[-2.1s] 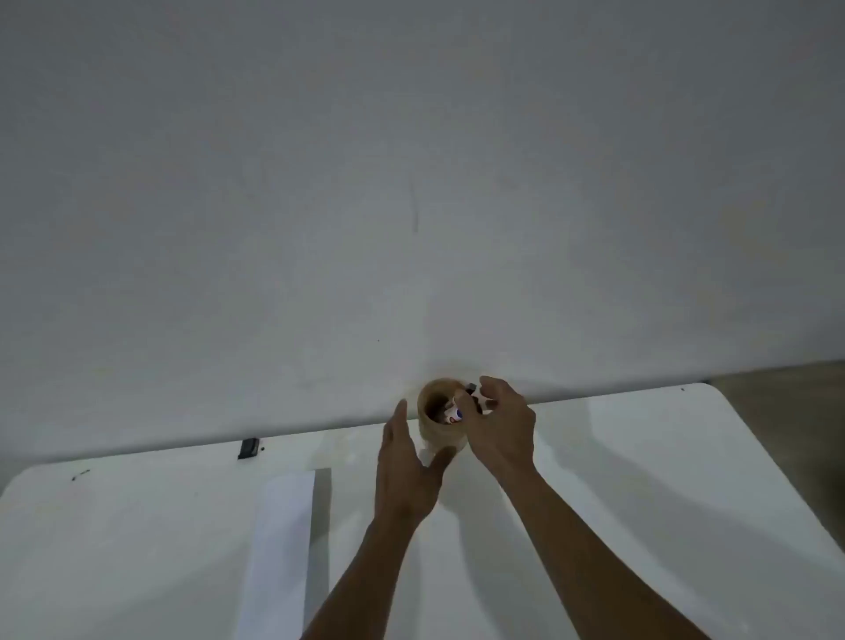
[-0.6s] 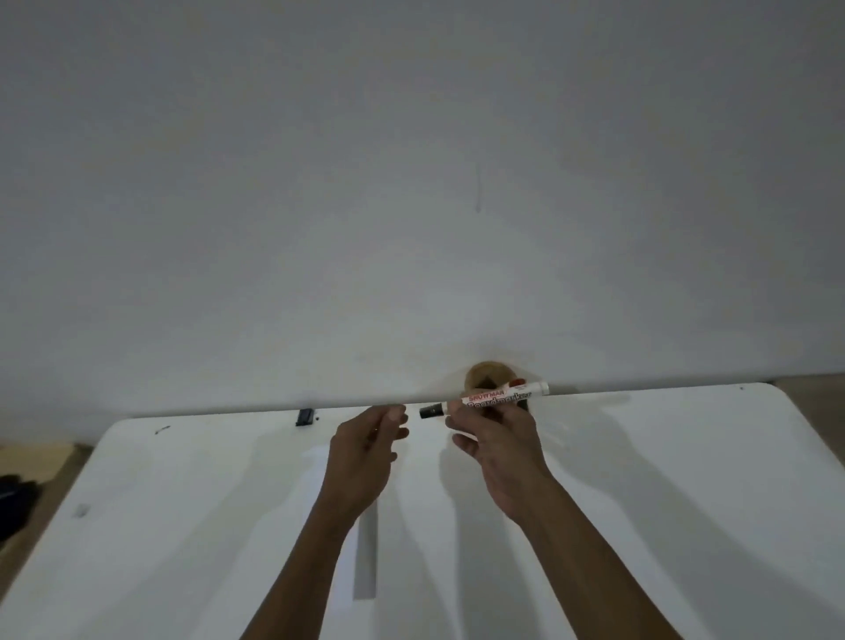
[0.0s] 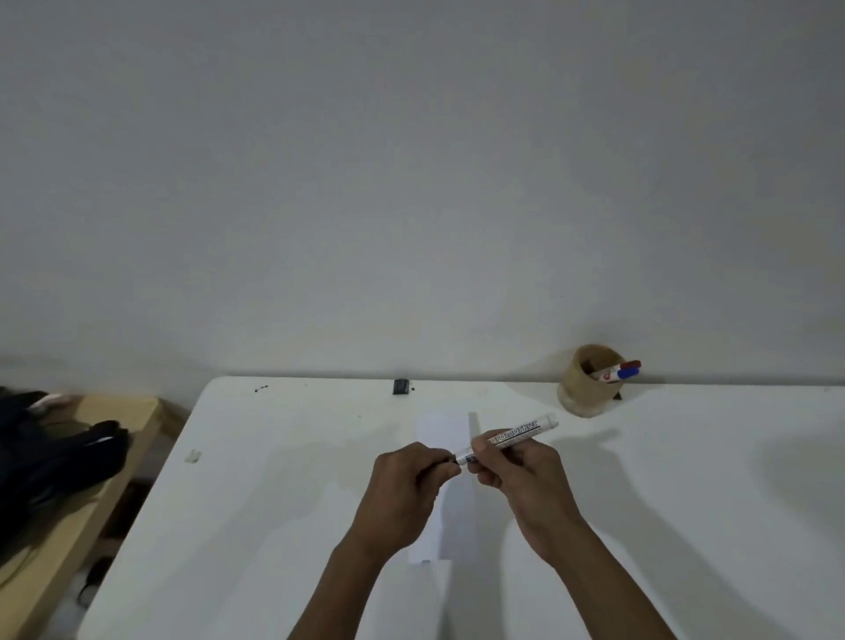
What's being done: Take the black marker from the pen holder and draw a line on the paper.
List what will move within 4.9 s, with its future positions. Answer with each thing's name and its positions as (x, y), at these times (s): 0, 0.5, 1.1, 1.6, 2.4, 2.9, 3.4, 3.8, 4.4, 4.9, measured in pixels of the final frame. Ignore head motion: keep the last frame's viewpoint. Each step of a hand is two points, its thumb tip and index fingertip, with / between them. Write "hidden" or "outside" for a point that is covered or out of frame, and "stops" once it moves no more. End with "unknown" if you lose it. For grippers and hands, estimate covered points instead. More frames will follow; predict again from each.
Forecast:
black marker: (506, 438) (536, 402) (507, 420) (513, 430) (464, 420) (458, 417) (459, 419) (458, 418) (475, 416) (467, 398)
black marker cap: (449, 461) (387, 457) (375, 425) (380, 423) (380, 423) (380, 423) (380, 423) (380, 423) (380, 423) (383, 414)
left hand: (457, 460)/(452, 474) (388, 461)/(385, 473) (383, 434)/(378, 426) (430, 471)/(426, 449) (422, 478)/(420, 452) (422, 478)/(418, 452) (421, 478)/(418, 451) (422, 476)/(419, 450) (393, 433)/(379, 417) (386, 398)/(388, 399)
right hand: (476, 441)/(471, 448) (512, 400)/(510, 401) (486, 418)/(485, 419) (481, 424)/(486, 419) (432, 416)/(444, 421) (428, 414)/(440, 417) (428, 420)/(441, 424) (428, 421)/(439, 423) (441, 418)/(450, 412) (434, 390)/(441, 390)

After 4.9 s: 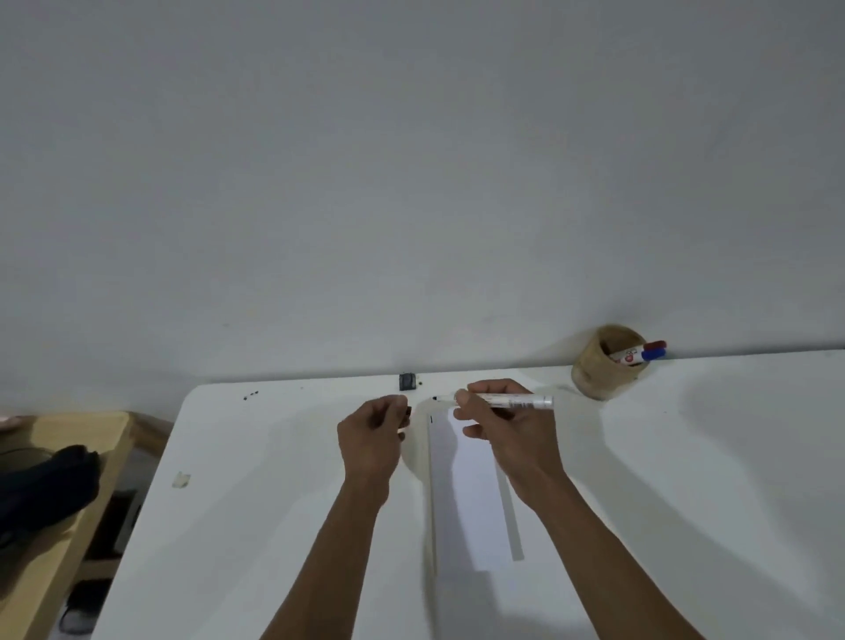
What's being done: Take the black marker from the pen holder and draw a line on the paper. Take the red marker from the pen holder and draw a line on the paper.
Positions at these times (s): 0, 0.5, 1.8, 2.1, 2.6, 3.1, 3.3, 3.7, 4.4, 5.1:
black marker: (498, 400) (489, 416) (671, 369) (703, 301) (634, 341) (631, 348) stops
red marker: (639, 350) (639, 350) (639, 350) (639, 350) (639, 350) (657, 346) (665, 344) (682, 340) (761, 374) (553, 419)
black marker cap: (400, 420) (414, 412) (684, 324) (755, 277) (708, 307) (669, 333) (654, 343) stops
left hand: (401, 402)/(403, 403) (408, 401)/(420, 406) (658, 323)/(650, 320) (643, 381)/(596, 336) (645, 376)/(623, 338) (642, 375)/(617, 337) (642, 376)/(623, 340) (638, 375)/(611, 340) (617, 386)/(579, 342) (514, 389)/(522, 400)
right hand: (462, 393)/(469, 393) (443, 407)/(452, 410) (683, 370)/(695, 365) (712, 301)/(761, 255) (670, 321)/(663, 314) (658, 323)/(660, 323) (659, 338)/(664, 360) (709, 315)/(712, 335) (808, 294)/(795, 305) (546, 436)/(560, 413)

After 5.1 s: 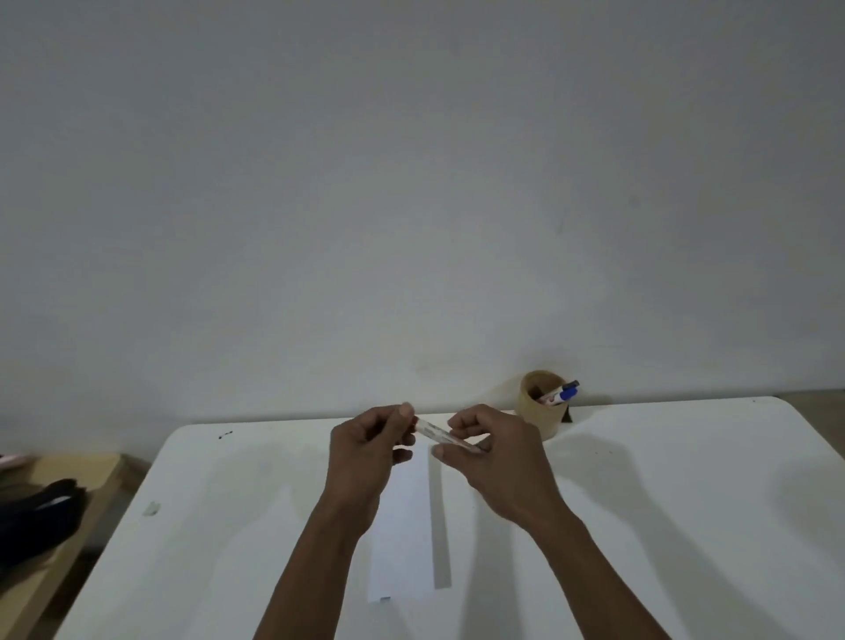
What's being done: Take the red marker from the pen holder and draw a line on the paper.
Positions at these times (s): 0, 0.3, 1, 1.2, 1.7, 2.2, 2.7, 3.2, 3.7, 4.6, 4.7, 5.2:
red marker: (445, 437) (444, 430) (470, 432) (467, 454) (457, 455) (452, 449) (424, 451) (425, 453) (424, 453) (424, 453) (425, 448) (445, 463)
red marker cap: hidden hidden hidden (330, 472) (345, 457) stops
left hand: (408, 409)/(417, 420) (381, 433)/(392, 442) (352, 458)/(356, 467) (340, 471)/(335, 473) (348, 462)/(349, 460) (354, 461)/(344, 448) (380, 505)/(377, 486) (381, 509)/(378, 484) (382, 509)/(379, 482) (382, 507)/(379, 480) (382, 506)/(378, 480) (357, 485)/(349, 469)
right hand: (435, 450)/(449, 431) (427, 431)/(432, 423) (447, 426)/(441, 430) (436, 453)/(443, 450) (422, 450)/(435, 450) (421, 449)/(426, 444) (392, 454)/(399, 449) (392, 450)/(405, 456) (392, 451)/(405, 455) (391, 455)/(405, 457) (393, 450)/(403, 452) (408, 464)/(413, 455)

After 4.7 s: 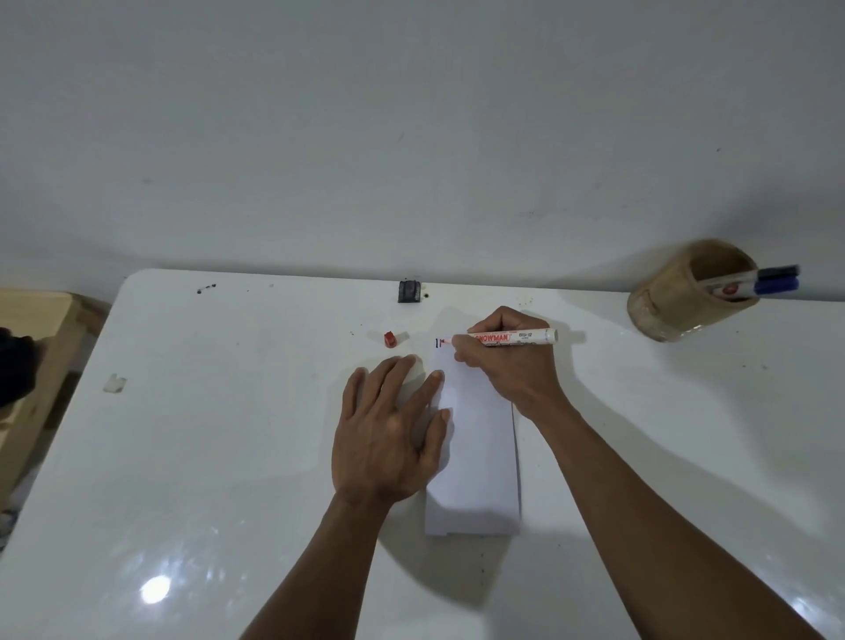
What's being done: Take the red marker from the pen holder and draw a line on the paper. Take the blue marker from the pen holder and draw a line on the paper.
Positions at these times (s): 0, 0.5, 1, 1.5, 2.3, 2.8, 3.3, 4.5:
red marker: (502, 338) (568, 386) (588, 405) (642, 471) (780, 355) outside (774, 261) (746, 277)
blue marker: (753, 288) (753, 288) (753, 288) (753, 288) (753, 288) (753, 288) (753, 288) (819, 276)
red marker cap: (389, 339) (389, 339) (416, 358) (497, 431) outside outside hidden (777, 270)
blue marker cap: (776, 285) (776, 285) (776, 285) (776, 285) (776, 285) (776, 285) (776, 285) outside
left hand: (440, 413)/(432, 374) (411, 389)/(396, 363) (421, 354)/(429, 357) (478, 421)/(498, 415) (768, 307)/(773, 288) (761, 313)/(720, 249) (758, 312)/(738, 256) (734, 317)/(708, 262)
right hand: (458, 338)/(473, 343) (507, 380)/(522, 371) (528, 393)/(541, 391) (565, 454)/(576, 456) (797, 397)/(810, 361) outside (829, 236)/(819, 241) outside

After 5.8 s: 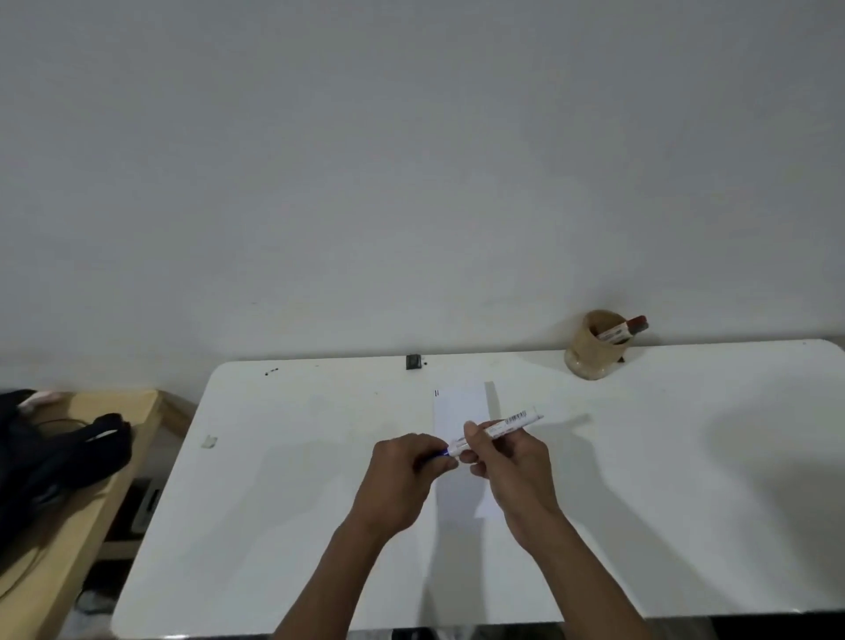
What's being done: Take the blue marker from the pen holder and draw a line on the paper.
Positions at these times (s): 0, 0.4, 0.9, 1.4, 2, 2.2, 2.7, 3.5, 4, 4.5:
blue marker: (491, 431) (511, 399) (513, 400) (513, 384) (484, 390) (482, 390) (480, 389) (491, 382) (501, 392) (503, 379)
blue marker cap: (441, 453) (399, 428) (396, 407) (399, 406) (399, 406) (399, 406) (399, 406) (399, 406) (399, 406) (423, 383)
left hand: (450, 456)/(446, 465) (406, 426)/(401, 430) (406, 415)/(402, 414) (446, 430)/(442, 413) (450, 441)/(440, 419) (450, 442)/(440, 420) (449, 440)/(439, 418) (449, 438)/(441, 416) (405, 407)/(392, 389) (417, 374)/(424, 379)
right hand: (470, 426)/(468, 438) (493, 393)/(489, 398) (497, 394)/(496, 398) (477, 384)/(495, 383) (454, 390)/(467, 393) (453, 389)/(467, 394) (452, 389)/(465, 394) (459, 382)/(470, 379) (464, 394)/(473, 386) (464, 374)/(474, 376)

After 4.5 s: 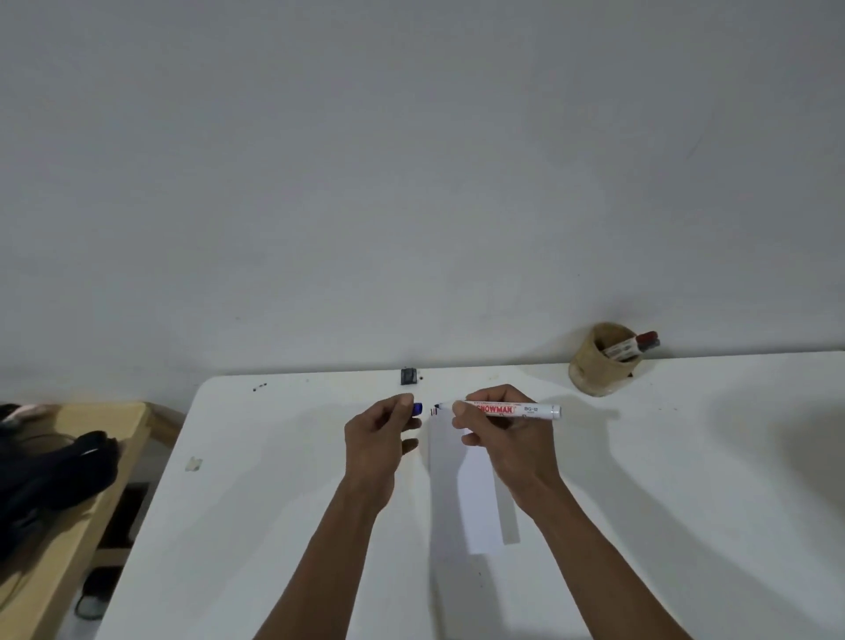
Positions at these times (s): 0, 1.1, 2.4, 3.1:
blue marker: (500, 409) (519, 437) (641, 330) (630, 343)
blue marker cap: (416, 409) (463, 424) (659, 318) hidden
left hand: (409, 400)/(417, 404) (456, 418)/(460, 410) (643, 370)/(615, 329) (637, 371)/(605, 333)
right hand: (458, 405)/(469, 406) (512, 424)/(518, 422) (655, 320)/(655, 304) (646, 319)/(645, 314)

